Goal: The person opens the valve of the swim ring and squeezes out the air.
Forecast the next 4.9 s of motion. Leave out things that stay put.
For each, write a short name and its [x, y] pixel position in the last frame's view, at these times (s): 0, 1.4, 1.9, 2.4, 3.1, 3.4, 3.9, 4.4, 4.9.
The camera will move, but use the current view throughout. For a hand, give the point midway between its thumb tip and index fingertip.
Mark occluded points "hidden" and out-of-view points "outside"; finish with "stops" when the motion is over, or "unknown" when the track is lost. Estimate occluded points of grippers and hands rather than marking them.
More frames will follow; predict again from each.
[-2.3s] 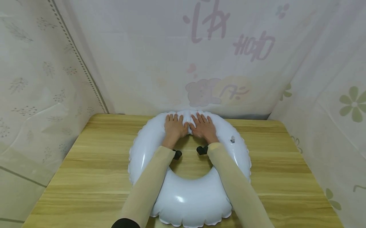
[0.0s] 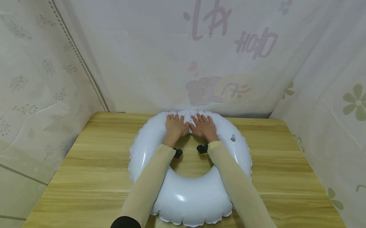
left hand: [180, 119] [180, 120] [180, 120] [180, 118] [174, 109] [166, 98] [146, 124] [153, 152] [155, 155]

